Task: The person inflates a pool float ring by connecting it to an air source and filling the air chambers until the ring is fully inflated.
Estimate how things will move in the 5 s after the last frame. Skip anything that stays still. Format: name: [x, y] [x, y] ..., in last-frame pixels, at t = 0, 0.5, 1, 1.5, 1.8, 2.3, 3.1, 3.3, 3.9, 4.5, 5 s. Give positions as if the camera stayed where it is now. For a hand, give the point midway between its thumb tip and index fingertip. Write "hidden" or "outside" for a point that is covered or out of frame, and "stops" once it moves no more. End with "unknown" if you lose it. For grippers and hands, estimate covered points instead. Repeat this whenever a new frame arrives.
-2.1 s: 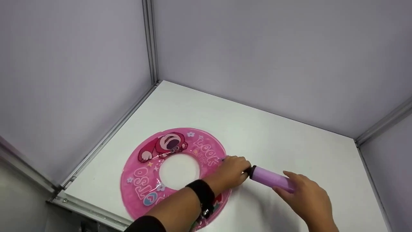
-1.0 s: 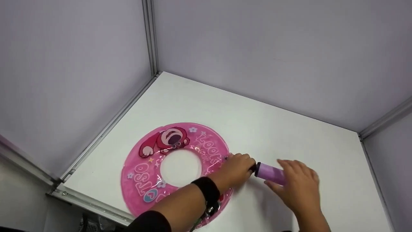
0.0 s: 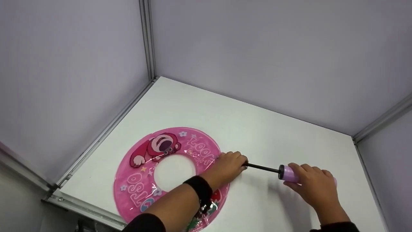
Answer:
purple hand air pump with black nozzle: [294, 175] [297, 180] [266, 169] [285, 178] [280, 176] [266, 171] [277, 175] [267, 171] [302, 188] [266, 173] [287, 182]
right hand: [286, 174] [285, 176] [255, 166] [275, 175] [271, 172] [256, 167] [265, 171] [256, 167] [289, 181] [254, 169] [277, 177]

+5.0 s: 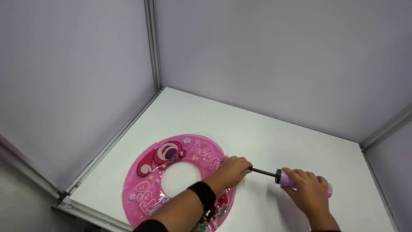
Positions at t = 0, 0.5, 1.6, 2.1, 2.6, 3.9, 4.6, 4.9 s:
purple hand air pump with black nozzle: [292, 180] [278, 172] [276, 174] [282, 172] [285, 174] [276, 170] [308, 176] [280, 170]
right hand: [282, 176] [265, 169] [264, 170] [271, 169] [273, 170] [263, 167] [293, 173] [267, 166]

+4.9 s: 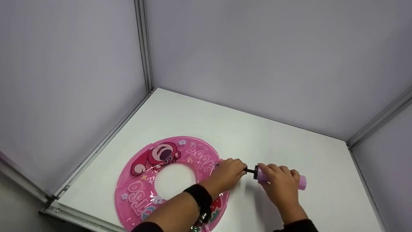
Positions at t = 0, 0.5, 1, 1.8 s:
purple hand air pump with black nozzle: [272, 176] [275, 181] [288, 191] [290, 190]
right hand: [260, 172] [263, 176] [276, 183] [275, 184]

